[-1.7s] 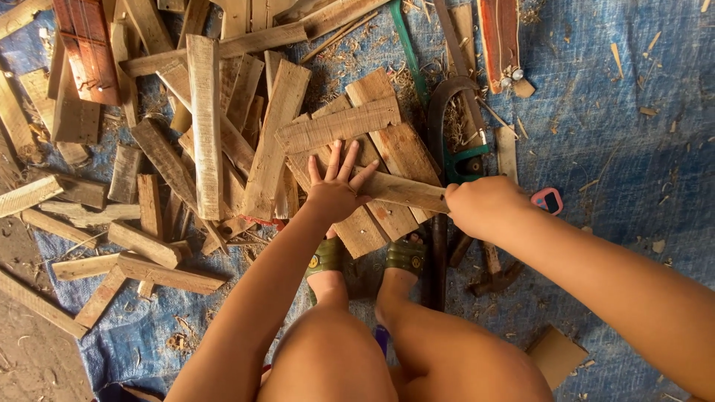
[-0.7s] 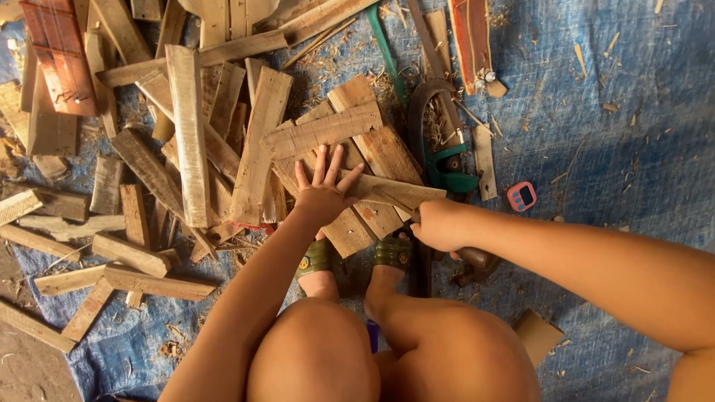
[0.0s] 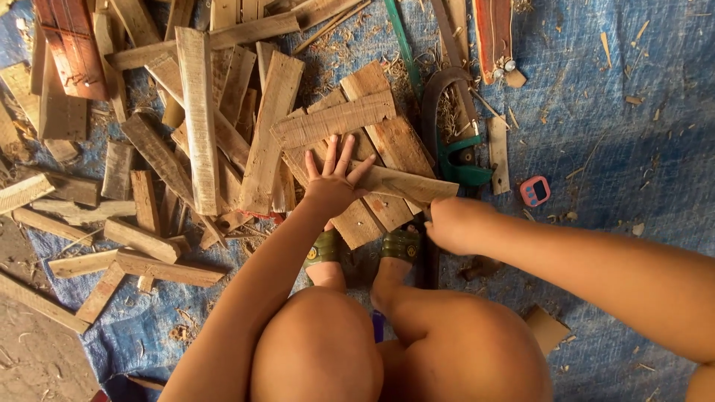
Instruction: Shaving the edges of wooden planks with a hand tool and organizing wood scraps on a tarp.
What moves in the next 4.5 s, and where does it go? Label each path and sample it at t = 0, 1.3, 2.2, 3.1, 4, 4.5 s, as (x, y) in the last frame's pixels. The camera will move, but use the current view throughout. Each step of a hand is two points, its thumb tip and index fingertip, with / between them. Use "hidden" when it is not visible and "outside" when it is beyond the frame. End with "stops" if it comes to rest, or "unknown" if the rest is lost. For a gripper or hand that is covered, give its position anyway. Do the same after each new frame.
long knife with dark wooden handle: (431, 210) (435, 208) (439, 224) (439, 221) (423, 220) (435, 208)
right hand: (428, 224)/(447, 229) (448, 215)/(455, 208) (442, 236)/(450, 226) (445, 229)/(453, 224) (419, 224)/(439, 240) (448, 208)/(458, 214)

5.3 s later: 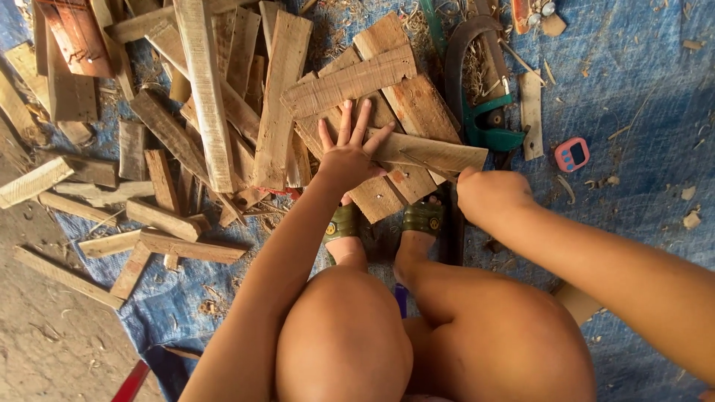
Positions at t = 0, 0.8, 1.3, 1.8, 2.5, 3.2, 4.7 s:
long knife with dark wooden handle: (456, 180) (448, 187) (445, 190) (437, 198) (447, 206) (436, 214) (478, 189)
left hand: (383, 171)/(391, 122) (383, 172)/(390, 122) (384, 172)/(390, 122) (383, 171)/(389, 121) (379, 179)/(391, 127) (384, 178)/(388, 172) (390, 168)/(396, 131)
right hand: (473, 186)/(481, 187) (454, 192)/(470, 202) (451, 192)/(466, 205) (431, 202)/(450, 218) (441, 214)/(451, 207) (435, 226)/(440, 214) (480, 199)/(490, 191)

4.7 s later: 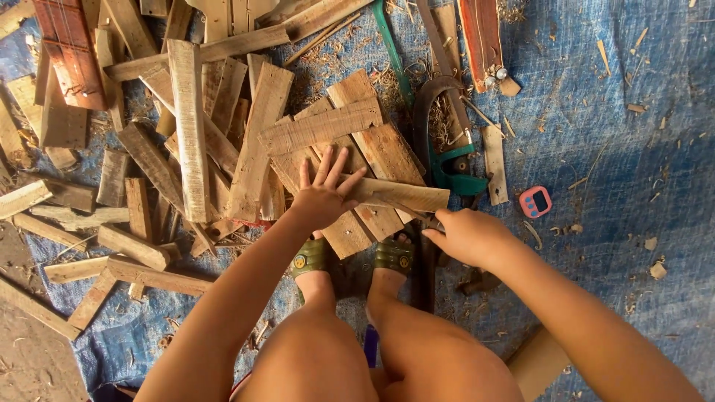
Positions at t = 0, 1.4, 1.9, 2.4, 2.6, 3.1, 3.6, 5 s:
long knife with dark wooden handle: (433, 223) (408, 214) (419, 207) (406, 221) (416, 202) (417, 223) (424, 217) (419, 215)
right hand: (434, 233)/(446, 226) (401, 221)/(423, 237) (431, 210)/(441, 210) (408, 228)/(424, 227) (434, 199)/(435, 200) (412, 231)/(426, 231) (431, 221)/(444, 226) (417, 219)/(437, 223)

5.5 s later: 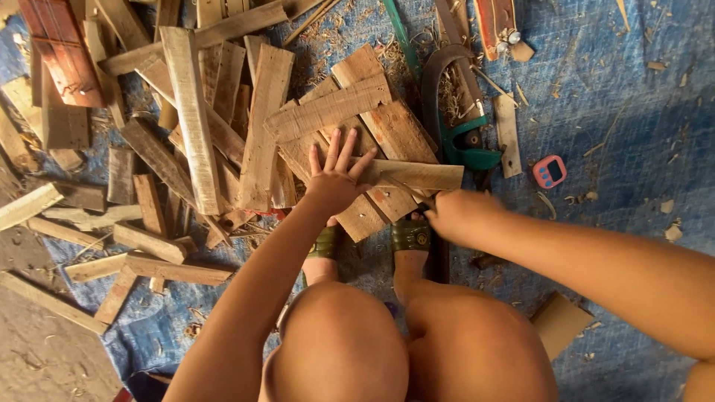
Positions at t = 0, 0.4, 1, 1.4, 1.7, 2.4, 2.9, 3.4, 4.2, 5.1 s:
long knife with dark wooden handle: (430, 203) (431, 203) (425, 209) (445, 206) (439, 197) (432, 184) (427, 196) (427, 208) (430, 193) (437, 186)
right hand: (431, 213)/(451, 217) (434, 210)/(453, 207) (421, 217)/(438, 219) (447, 211)/(460, 206) (440, 202)/(453, 197) (443, 182)/(456, 197) (429, 206)/(449, 212) (421, 216)/(439, 234) (443, 197)/(455, 203) (445, 188)/(453, 181)

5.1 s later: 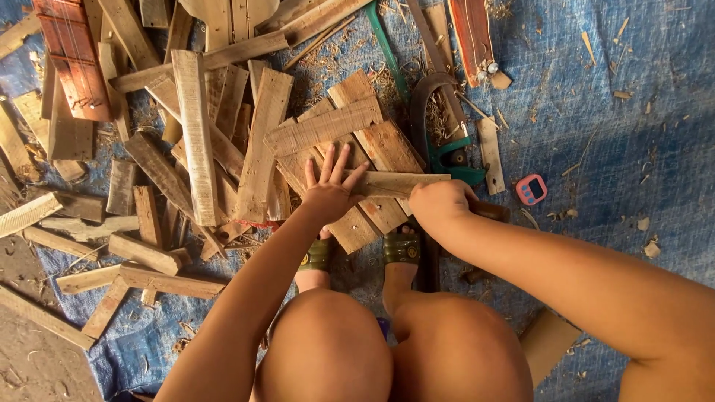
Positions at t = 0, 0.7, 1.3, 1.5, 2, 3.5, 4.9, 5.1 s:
long knife with dark wooden handle: (425, 198) (426, 199) (428, 207) (429, 208) (430, 206) (425, 199) (426, 218) (425, 217)
right hand: (432, 199)/(439, 192) (432, 198)/(441, 195) (430, 213)/(451, 220) (431, 215)/(450, 216) (431, 212)/(450, 215) (434, 196)/(447, 201) (428, 222)/(442, 224) (426, 219)/(441, 222)

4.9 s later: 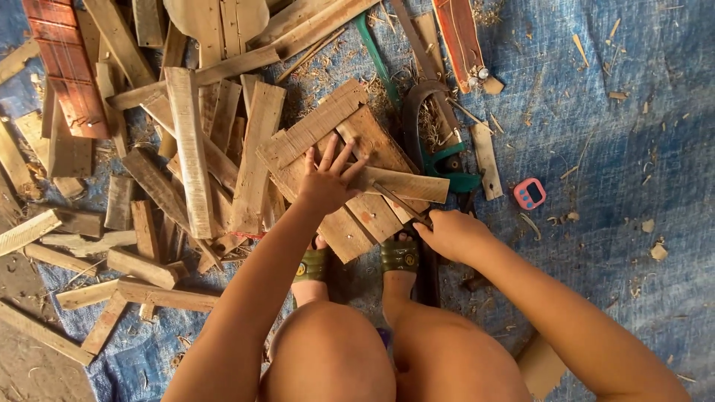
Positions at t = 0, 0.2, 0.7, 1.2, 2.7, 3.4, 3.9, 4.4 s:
long knife with dark wooden handle: (422, 219) (420, 217) (413, 212) (421, 209) (410, 222) (405, 219) (415, 211) (426, 216)
right hand: (423, 222)/(438, 224) (421, 219)/(437, 222) (412, 216)/(431, 227) (424, 212)/(443, 228) (397, 219)/(414, 240) (388, 214)/(409, 238) (417, 216)/(434, 224) (424, 222)/(440, 225)

